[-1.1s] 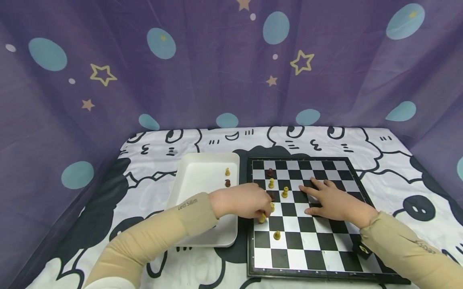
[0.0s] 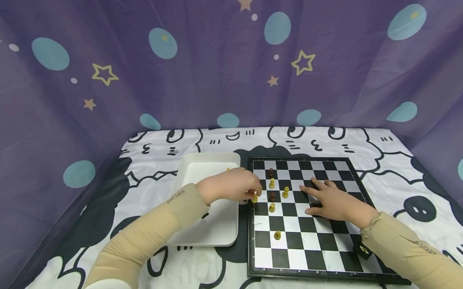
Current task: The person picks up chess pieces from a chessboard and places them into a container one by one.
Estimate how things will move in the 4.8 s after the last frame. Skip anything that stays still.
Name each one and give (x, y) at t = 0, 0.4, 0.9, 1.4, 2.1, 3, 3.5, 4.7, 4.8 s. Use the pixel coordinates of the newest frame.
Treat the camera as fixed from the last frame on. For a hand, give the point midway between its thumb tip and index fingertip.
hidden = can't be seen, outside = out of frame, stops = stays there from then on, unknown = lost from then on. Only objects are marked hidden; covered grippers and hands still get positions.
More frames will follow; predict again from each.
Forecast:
yellow chess piece: (254, 198) (248, 197) (239, 192) (231, 185) (221, 176) stops
left hand: (250, 198) (244, 197) (234, 193) (226, 186) (216, 174) stops

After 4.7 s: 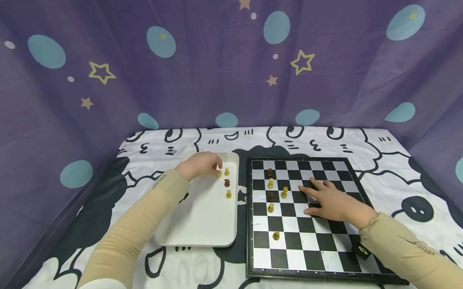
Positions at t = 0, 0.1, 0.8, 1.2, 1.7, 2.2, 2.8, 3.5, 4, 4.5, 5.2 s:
left hand: (214, 172) (214, 171) (221, 171) (226, 171) (236, 169) (248, 167) (259, 167) (267, 171) stops

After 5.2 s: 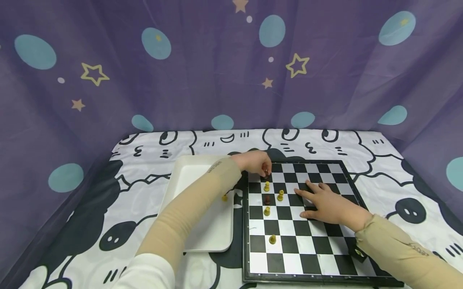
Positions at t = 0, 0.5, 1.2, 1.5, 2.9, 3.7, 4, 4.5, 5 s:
dark brown chess piece: (267, 176) (266, 174) (254, 164) (247, 162) (220, 178) (215, 186) stops
left hand: (262, 176) (262, 173) (248, 164) (242, 162) (215, 179) (210, 186) (209, 188) (208, 187) (209, 178)

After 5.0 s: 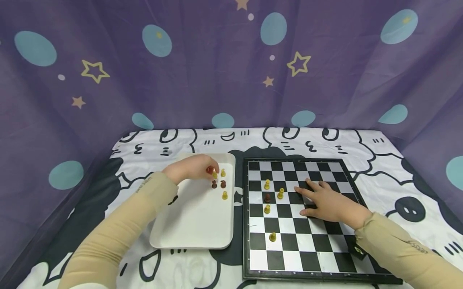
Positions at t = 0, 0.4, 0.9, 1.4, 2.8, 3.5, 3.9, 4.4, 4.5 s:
left hand: (210, 176) (217, 178) (234, 181) (249, 180) (263, 181) stops

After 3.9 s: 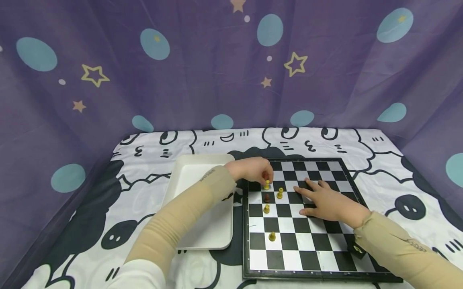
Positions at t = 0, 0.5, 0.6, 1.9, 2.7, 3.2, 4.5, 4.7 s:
yellow chess pawn: (266, 185) (266, 186) (265, 185) (256, 187) (247, 185) (241, 182) (219, 192) (217, 195)
left hand: (263, 185) (263, 184) (262, 184) (253, 187) (244, 184) (237, 181) (214, 191) (213, 194)

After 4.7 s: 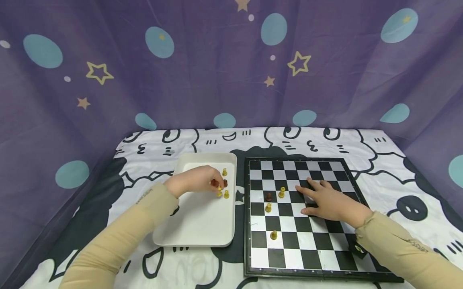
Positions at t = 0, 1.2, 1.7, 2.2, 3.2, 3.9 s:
left hand: (215, 192) (213, 193) (215, 188) (223, 186) (253, 187) (263, 190)

